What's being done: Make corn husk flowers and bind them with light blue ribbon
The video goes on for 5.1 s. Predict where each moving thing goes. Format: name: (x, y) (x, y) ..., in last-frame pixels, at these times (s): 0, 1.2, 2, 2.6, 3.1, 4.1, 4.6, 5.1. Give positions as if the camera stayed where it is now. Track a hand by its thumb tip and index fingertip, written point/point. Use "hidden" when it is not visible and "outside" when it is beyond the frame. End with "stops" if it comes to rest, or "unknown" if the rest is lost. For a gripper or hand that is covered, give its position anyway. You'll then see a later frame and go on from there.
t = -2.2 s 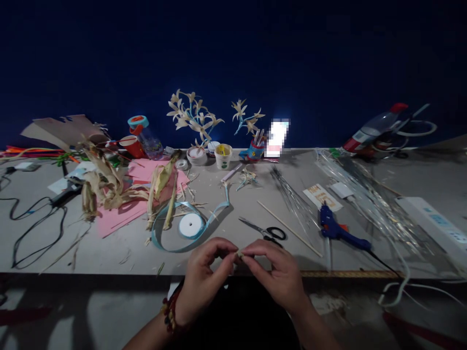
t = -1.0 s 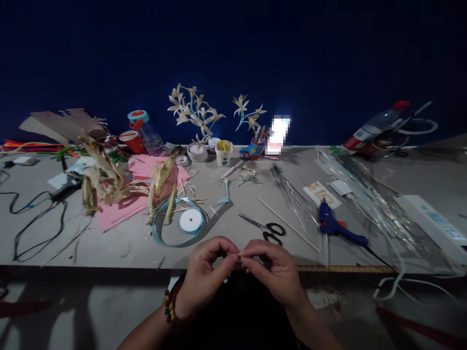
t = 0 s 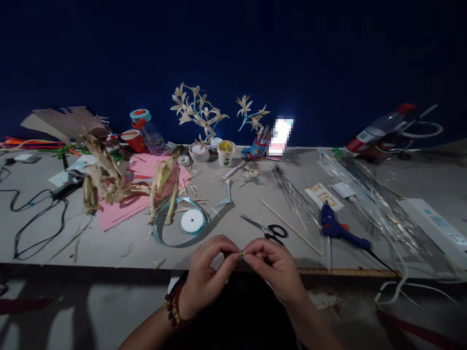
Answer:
thin corn husk strip: (242, 255) (243, 247) (245, 222) (248, 225) (252, 225) (256, 245) (254, 259) (253, 256)
left hand: (235, 255)/(239, 259) (238, 247)/(241, 250) (240, 226)/(245, 224) (245, 226)/(246, 227) (246, 228)/(246, 225) (249, 250)/(261, 251) (246, 255)/(256, 257) (246, 256)/(253, 260)
right hand: (244, 255)/(244, 258) (247, 246)/(247, 254) (249, 226)/(246, 228) (254, 228)/(251, 229) (260, 230)/(257, 231) (261, 247)/(261, 257) (262, 262)/(253, 263) (262, 262)/(257, 261)

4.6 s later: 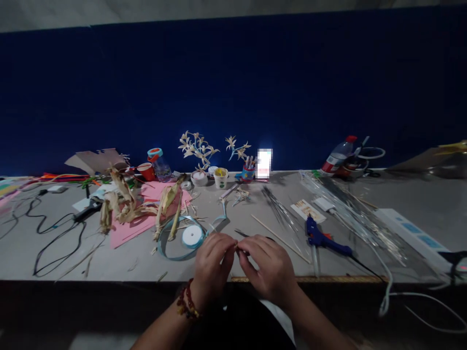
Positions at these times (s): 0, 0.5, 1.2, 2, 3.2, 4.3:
thin corn husk strip: (237, 248) (236, 244) (235, 234) (237, 222) (236, 225) (245, 219)
left hand: (232, 246)/(239, 247) (231, 246)/(237, 250) (233, 234)/(236, 238) (232, 226)/(236, 227) (236, 224)/(236, 234) (238, 229)/(245, 231)
right hand: (243, 250)/(236, 250) (241, 247)/(237, 245) (239, 236)/(235, 236) (237, 224)/(238, 223) (236, 221)/(239, 226) (248, 213)/(247, 216)

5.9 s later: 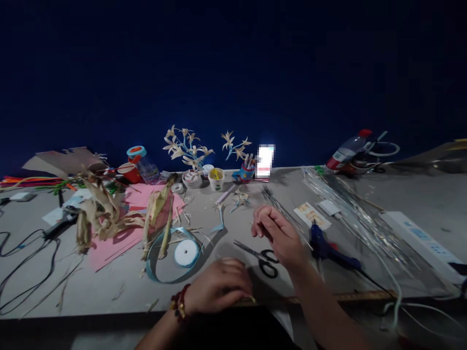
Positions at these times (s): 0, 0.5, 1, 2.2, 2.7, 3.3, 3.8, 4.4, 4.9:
thin corn husk strip: (252, 297) (165, 266) (96, 241) (189, 226) (206, 233) (203, 240) (201, 242) (208, 243) (215, 243)
right hand: (263, 215)/(261, 227) (294, 207)/(298, 225) (288, 221)/(289, 226) unknown

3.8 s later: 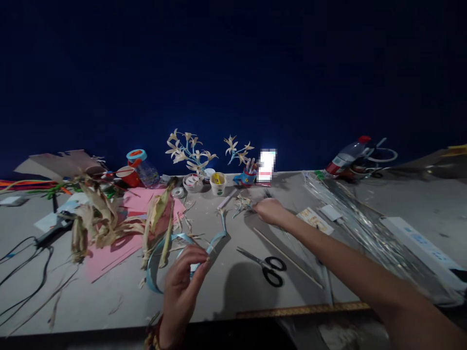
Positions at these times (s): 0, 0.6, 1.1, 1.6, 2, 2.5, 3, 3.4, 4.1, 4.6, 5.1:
thin corn husk strip: (207, 252) (213, 252) (220, 252) (228, 251) (234, 259) (233, 261) (233, 267) (232, 267) (232, 269) (230, 268) (230, 271)
thin metal wire: hidden hidden hidden (245, 254) (240, 265) (235, 268) (236, 272) stops
left hand: (206, 263)/(208, 264) (209, 261)/(213, 260) (217, 256)/(217, 259) (226, 252)/(224, 255) (233, 259)/(230, 262) (233, 260)/(228, 262) (232, 264)/(227, 265) (233, 264)/(227, 263) (230, 267)/(227, 258) (225, 261)/(225, 254) (225, 262)/(225, 259)
right hand: (259, 212)/(257, 214) (261, 217)/(264, 214) (258, 221)/(257, 215) (246, 259)/(249, 261) (241, 281)/(243, 275) (232, 273)/(236, 275) (243, 276)/(242, 282) (240, 275)/(239, 281) (241, 276)/(241, 283) (240, 277)/(238, 284) (242, 278)/(240, 287)

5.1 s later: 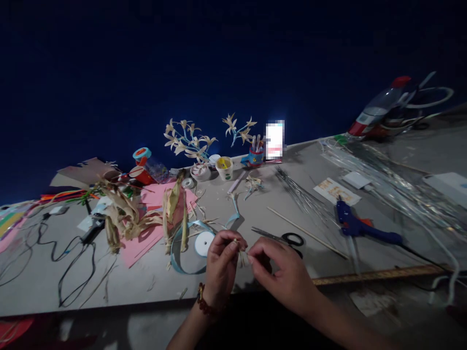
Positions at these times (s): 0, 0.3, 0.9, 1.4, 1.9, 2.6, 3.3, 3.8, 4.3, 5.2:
left hand: (237, 243)/(237, 240) (236, 244)/(236, 242) (239, 246)/(238, 244) (239, 246)/(240, 244) (237, 246)/(238, 244) (235, 245)/(234, 240) (236, 245)/(234, 241) (237, 248)/(239, 247) (242, 247)/(242, 245) (241, 246)/(232, 223)

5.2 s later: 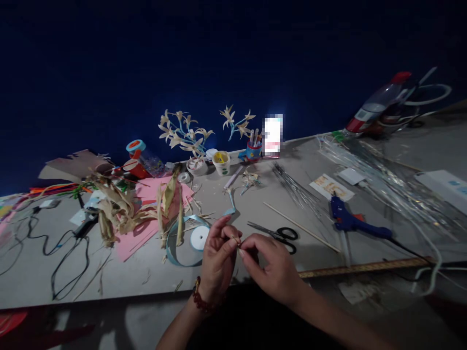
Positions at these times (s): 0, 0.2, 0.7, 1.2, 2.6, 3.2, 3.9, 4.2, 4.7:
thin corn husk strip: (239, 244) (240, 247) (239, 246) (241, 248) (243, 254) (246, 257) (246, 254) (246, 251) (245, 245)
left hand: (236, 240)/(228, 218) (236, 239)/(226, 216) (236, 243)/(225, 217) (239, 247)/(237, 249) (240, 250)/(239, 254) (247, 256)/(248, 264) (244, 254)/(243, 258) (242, 252)/(242, 255) (244, 247)/(242, 250)
right hand: (246, 251)/(246, 256) (246, 251)/(245, 246) (243, 251)/(247, 261) (246, 250)/(250, 261) (250, 247)/(249, 250) (247, 248)/(243, 248) (250, 247)/(242, 248) (249, 244)/(245, 246) (251, 241)/(248, 244)

